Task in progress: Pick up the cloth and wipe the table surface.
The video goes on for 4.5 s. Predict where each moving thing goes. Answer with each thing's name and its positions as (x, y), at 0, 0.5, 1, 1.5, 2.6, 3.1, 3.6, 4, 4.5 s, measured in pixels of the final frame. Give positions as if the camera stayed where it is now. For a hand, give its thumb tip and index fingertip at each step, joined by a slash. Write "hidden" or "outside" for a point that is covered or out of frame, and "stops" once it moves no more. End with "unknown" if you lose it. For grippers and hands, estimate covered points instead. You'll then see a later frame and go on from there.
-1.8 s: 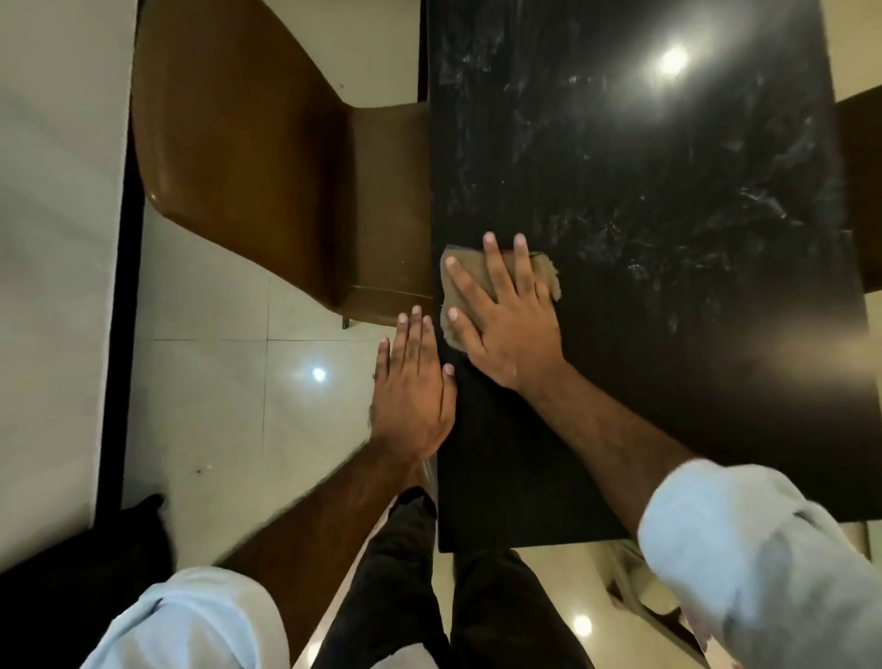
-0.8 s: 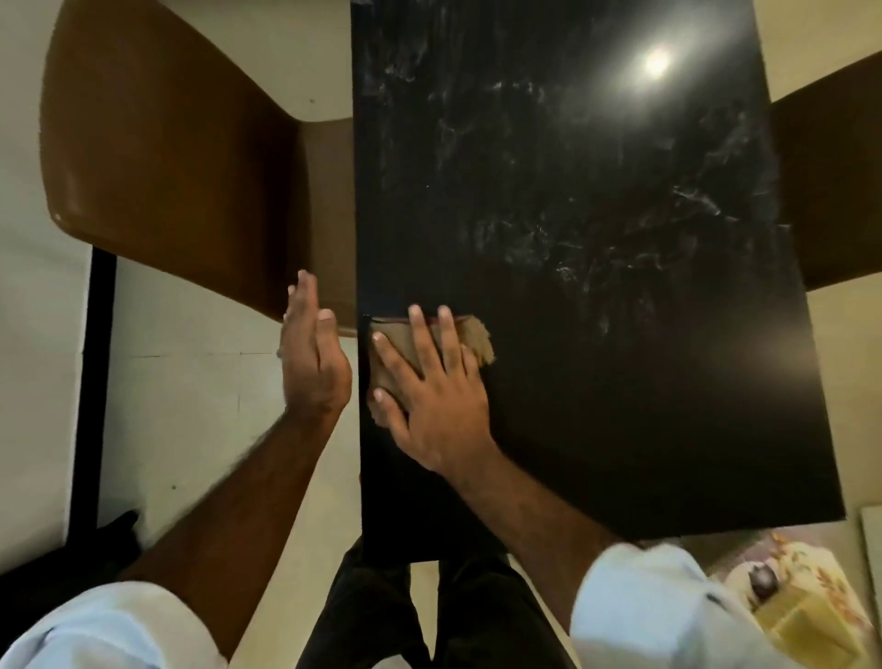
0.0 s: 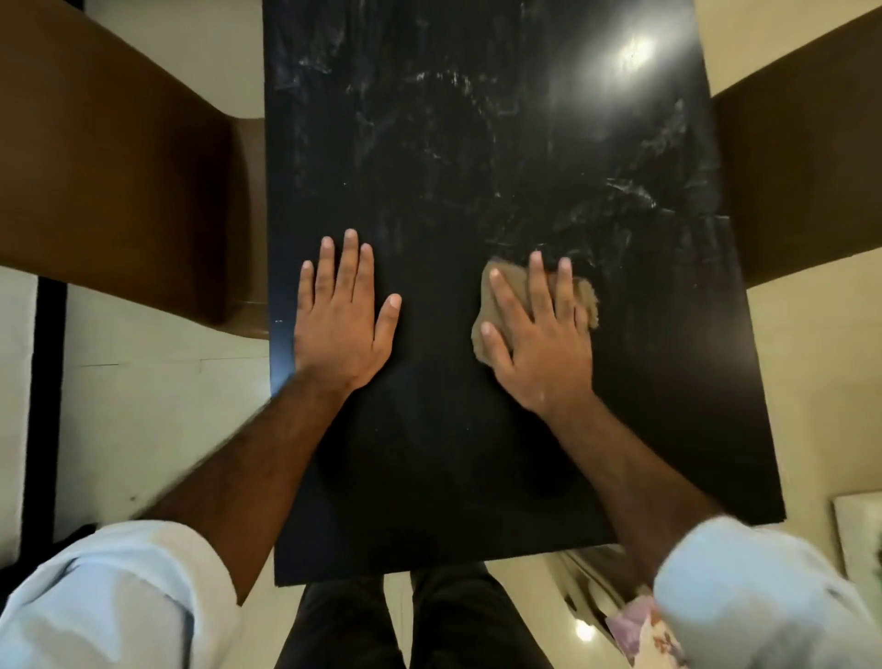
folded brown cloth: (532, 310) (573, 359) (613, 343) (675, 302) (739, 219) (606, 369) (357, 435) (316, 330) (321, 264)
left hand: (394, 289)/(358, 241) (485, 312)/(465, 257) (511, 304)/(493, 250) (566, 292)/(553, 236) (572, 287)/(557, 232) (539, 268)/(535, 229) (391, 322)/(411, 284) (256, 317)/(260, 261) (336, 312)/(334, 241)
right hand: (487, 327)/(501, 271) (529, 379)/(542, 321) (564, 358)/(584, 301) (627, 306)/(658, 255) (709, 207)/(729, 173) (554, 381)/(583, 326) (297, 466)/(316, 402) (243, 360)/(267, 293) (356, 295)/(369, 261)

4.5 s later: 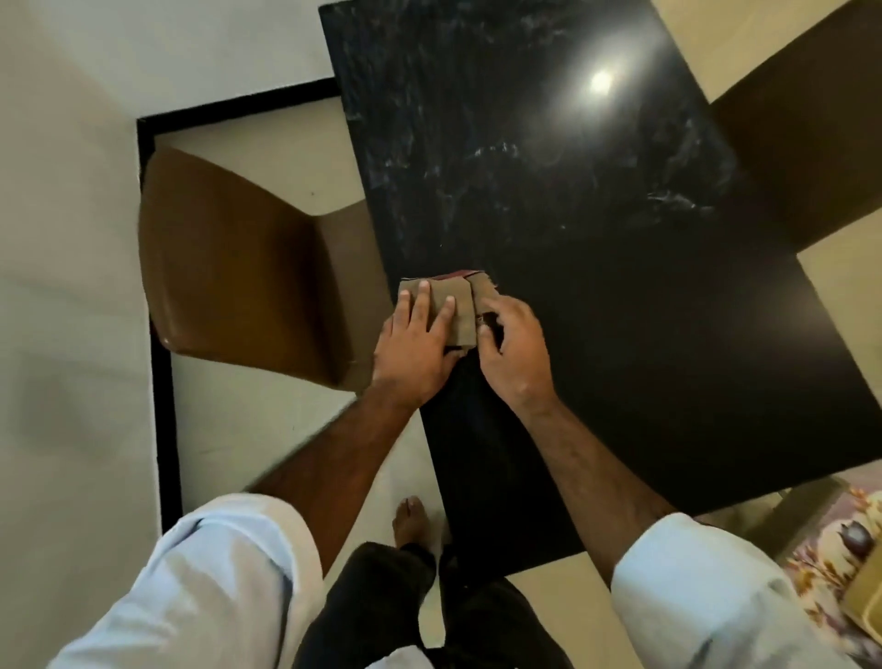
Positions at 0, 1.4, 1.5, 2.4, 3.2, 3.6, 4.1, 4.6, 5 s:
folded brown cloth: (448, 310) (422, 208) (418, 172) (420, 201) (397, 160) (377, 102) (432, 157) (436, 241) (532, 226)
left hand: (465, 346)/(451, 292) (418, 220)/(434, 181) (419, 182)/(427, 145) (415, 214)/(431, 175) (390, 176)/(405, 140) (376, 111)/(381, 76) (428, 168)/(441, 129) (420, 260)/(446, 221) (512, 264)/(544, 220)
right hand: (483, 328)/(486, 300) (488, 257)/(495, 257) (480, 256)/(486, 260) (488, 240)/(513, 234) (485, 240)/(515, 233) (484, 243)/(514, 237) (493, 241)/(521, 234) (511, 235)/(541, 232) (518, 238)/(546, 232)

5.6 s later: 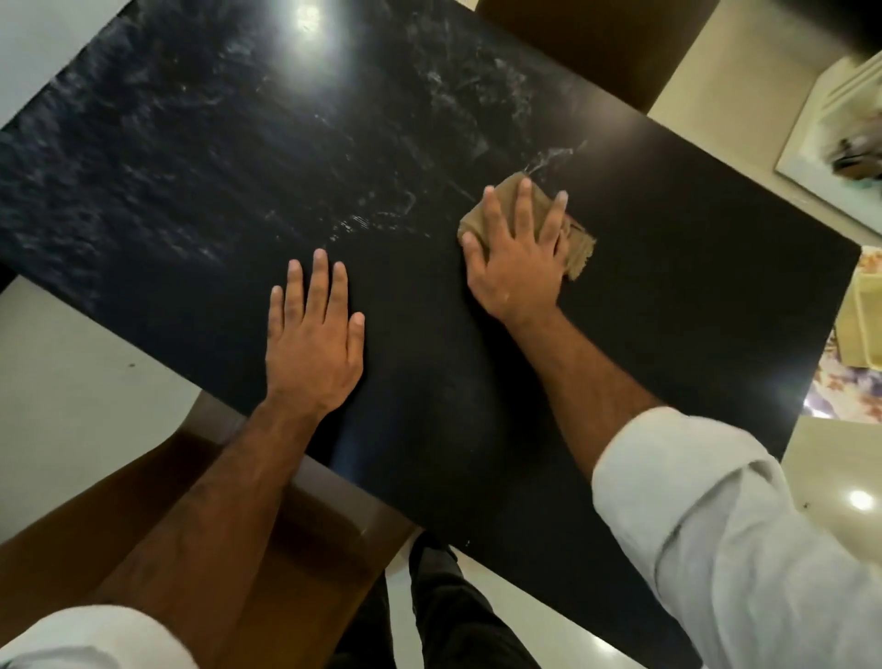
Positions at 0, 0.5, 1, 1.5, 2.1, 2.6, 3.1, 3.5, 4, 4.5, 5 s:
folded brown cloth: (525, 232) (512, 269) (531, 225) (503, 198) (497, 144) (482, 101) (424, 162) (436, 207) (401, 290) (430, 399) (444, 465)
left hand: (356, 312)/(330, 261) (358, 311)/(330, 259) (415, 288)/(383, 240) (413, 290)/(383, 243) (419, 276)/(389, 230) (424, 258)/(392, 210) (337, 295)/(282, 256) (306, 317)/(248, 279) (265, 339)/(233, 292) (301, 370)/(261, 318) (334, 431)/(302, 372)
right hand: (466, 237)/(495, 190) (466, 282)/(482, 234) (485, 251)/(492, 198) (462, 228)/(462, 177) (458, 164)/(475, 109) (436, 122)/(451, 70) (382, 189)/(391, 136) (394, 235)/(404, 182) (368, 335)/(362, 271) (387, 439)/(399, 371) (396, 501)/(412, 435)

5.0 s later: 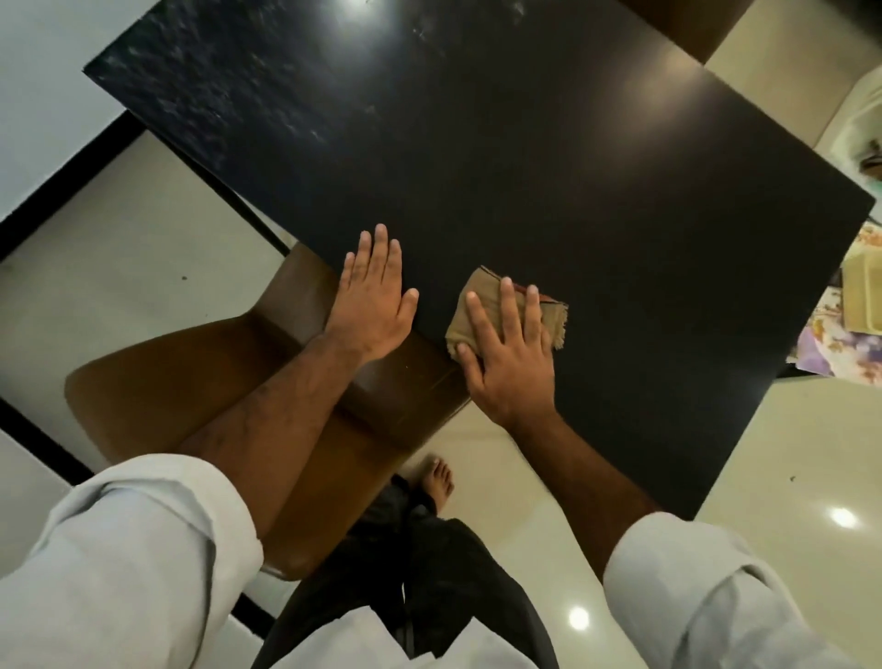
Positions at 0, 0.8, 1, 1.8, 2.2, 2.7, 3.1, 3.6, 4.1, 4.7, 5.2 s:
folded brown cloth: (504, 319) (438, 333) (357, 296) (116, 240) (227, 150) (248, 117) (188, 108) (142, 55) (166, 46) (210, 80) (257, 127)
left hand: (412, 288)/(389, 238) (421, 286)/(422, 261) (320, 247)/(326, 231) (69, 208)/(82, 188) (193, 139)/(186, 135) (151, 70)/(162, 60) outside outside outside outside (172, 10)/outside
right hand: (461, 345)/(480, 292) (453, 305)/(455, 298) (392, 248)/(372, 247) (136, 239)/(159, 206) (265, 153)/(265, 124) (213, 98)/(267, 92) (144, 89)/(194, 66) (88, 28)/(137, 6) (127, 12)/(179, 1) (185, 44)/(240, 43) (243, 91)/(297, 99)

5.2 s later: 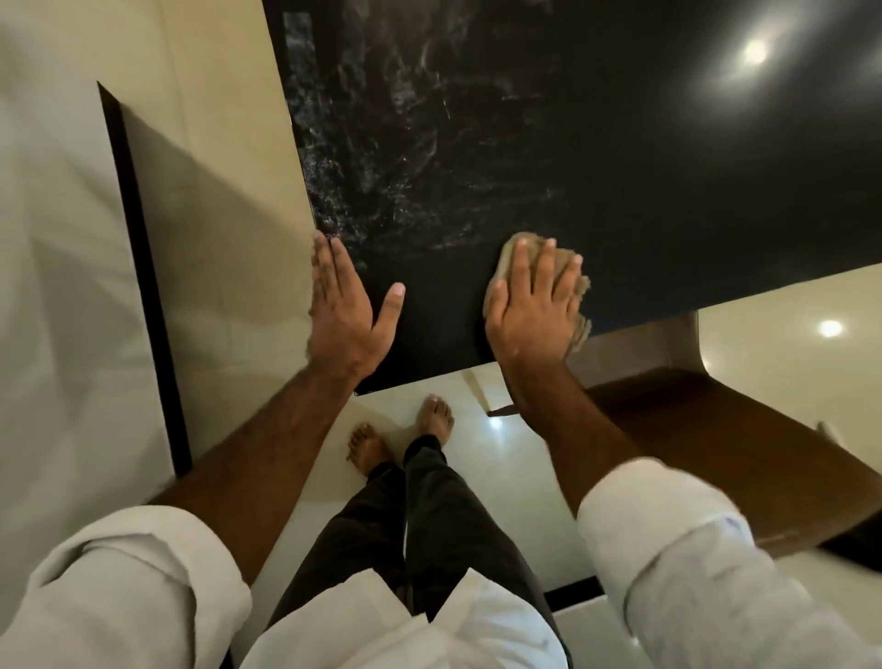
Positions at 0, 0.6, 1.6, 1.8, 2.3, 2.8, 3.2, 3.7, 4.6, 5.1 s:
folded brown cloth: (539, 294) (432, 277) (382, 247) (350, 201) (373, 239) (447, 206) (450, 220) (489, 166) (486, 214) (464, 127)
left hand: (396, 283)/(328, 237) (403, 265)/(366, 220) (412, 251)/(382, 196) (375, 191)/(338, 145) (399, 242)/(373, 186) (479, 212)/(458, 159) (354, 198)/(324, 155) (379, 211)/(354, 157) stops
right hand: (502, 281)/(530, 244) (449, 264)/(447, 216) (502, 261)/(509, 233) (502, 260)/(508, 231) (501, 261)/(506, 232) (502, 259)/(505, 234) (382, 234)/(399, 185) (427, 160)/(470, 126) (435, 221)/(454, 175) (413, 127)/(435, 83)

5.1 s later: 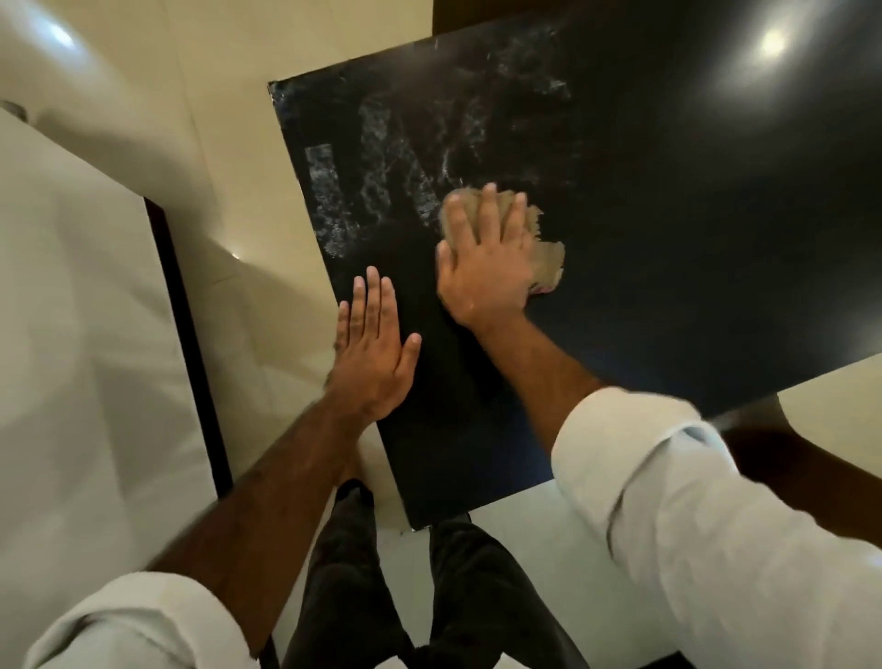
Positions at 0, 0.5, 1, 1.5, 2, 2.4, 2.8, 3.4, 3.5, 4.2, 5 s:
folded brown cloth: (499, 241) (515, 252) (343, 261) (351, 193) (329, 141) (356, 205) (301, 84) (405, 306) (405, 304) (463, 196) (505, 163)
left hand: (413, 336)/(383, 280) (375, 340)/(361, 278) (331, 291)/(317, 229) (385, 207)/(362, 156) (358, 148)/(338, 99) (383, 238)/(385, 182) (331, 101)/(317, 57) (436, 345)/(440, 278) (402, 283)/(399, 224) (349, 189)/(339, 137) (341, 162)/(330, 114)
right hand: (445, 246)/(463, 198) (469, 244)/(501, 208) (376, 228)/(395, 196) (494, 252)/(521, 231) (497, 246)/(523, 229) (496, 245)/(521, 228) (497, 244)/(521, 227) (510, 242)/(520, 226) (498, 253)/(514, 236) (409, 203)/(449, 173) (462, 175)/(490, 138)

